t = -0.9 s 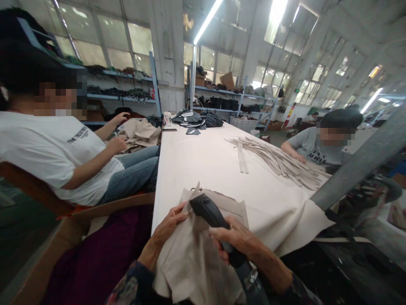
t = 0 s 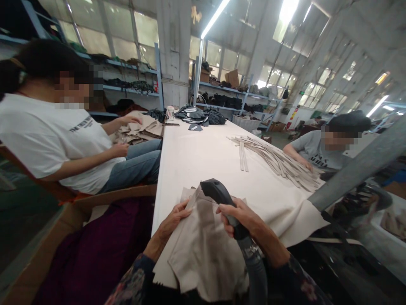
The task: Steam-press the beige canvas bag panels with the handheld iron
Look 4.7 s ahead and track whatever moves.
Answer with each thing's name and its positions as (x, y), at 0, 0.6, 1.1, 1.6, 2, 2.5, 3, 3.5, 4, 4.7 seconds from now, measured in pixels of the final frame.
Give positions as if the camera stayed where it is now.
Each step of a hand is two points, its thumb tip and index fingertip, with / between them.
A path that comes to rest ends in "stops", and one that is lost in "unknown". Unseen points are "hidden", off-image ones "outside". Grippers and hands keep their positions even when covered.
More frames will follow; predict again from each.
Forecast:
black handheld iron with hose: (225, 203) (233, 213) (214, 209) (216, 203) (220, 210) (218, 210) (228, 213) (229, 214) (225, 215) (210, 206)
beige canvas bag panel: (202, 246) (200, 244) (198, 244) (199, 246) (200, 246) (202, 249) (203, 251) (201, 251) (201, 251) (197, 256)
left hand: (195, 210)/(199, 198) (184, 211)/(181, 202) (190, 210)/(191, 199) (191, 211)/(193, 200) (192, 211)/(194, 200) (195, 213)/(199, 203) (183, 211)/(193, 202) (186, 209)/(192, 207) (181, 204)/(187, 204) (188, 203)/(184, 204)
right hand: (218, 205)/(218, 212) (228, 219)/(228, 224) (211, 222)/(212, 229) (210, 210)/(210, 214) (214, 222)/(219, 235) (214, 220)/(215, 224) (223, 222)/(222, 229) (225, 223)/(226, 232) (221, 225)/(227, 237) (200, 206)/(205, 213)

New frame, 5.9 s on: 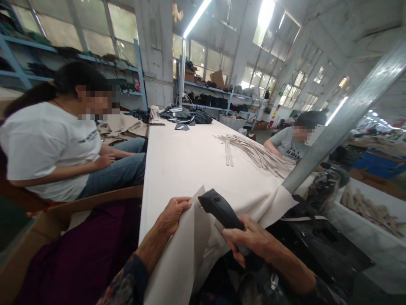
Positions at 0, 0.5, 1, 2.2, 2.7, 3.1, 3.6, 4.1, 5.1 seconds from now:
black handheld iron with hose: (225, 215) (254, 214) (259, 225) (228, 198) (213, 185) (226, 188) (228, 187) (228, 199) (243, 200)
beige canvas bag panel: (189, 252) (163, 164) (182, 209) (186, 215) (185, 218) (190, 221) (189, 230) (188, 236) (164, 200)
left hand: (196, 207)/(199, 205) (176, 121)/(183, 121) (200, 234)/(209, 224) (189, 180)/(190, 184) (190, 187)/(196, 186) (188, 191)/(196, 187) (192, 210)/(203, 204) (180, 201)/(177, 192) (185, 215)/(191, 214)
right hand: (223, 234)/(232, 248) (253, 228)/(259, 246) (258, 238)/(262, 255) (226, 206)/(228, 215) (208, 187)/(212, 198) (223, 191)/(220, 198) (224, 187)/(223, 195) (225, 205)/(223, 213) (242, 208)/(240, 214)

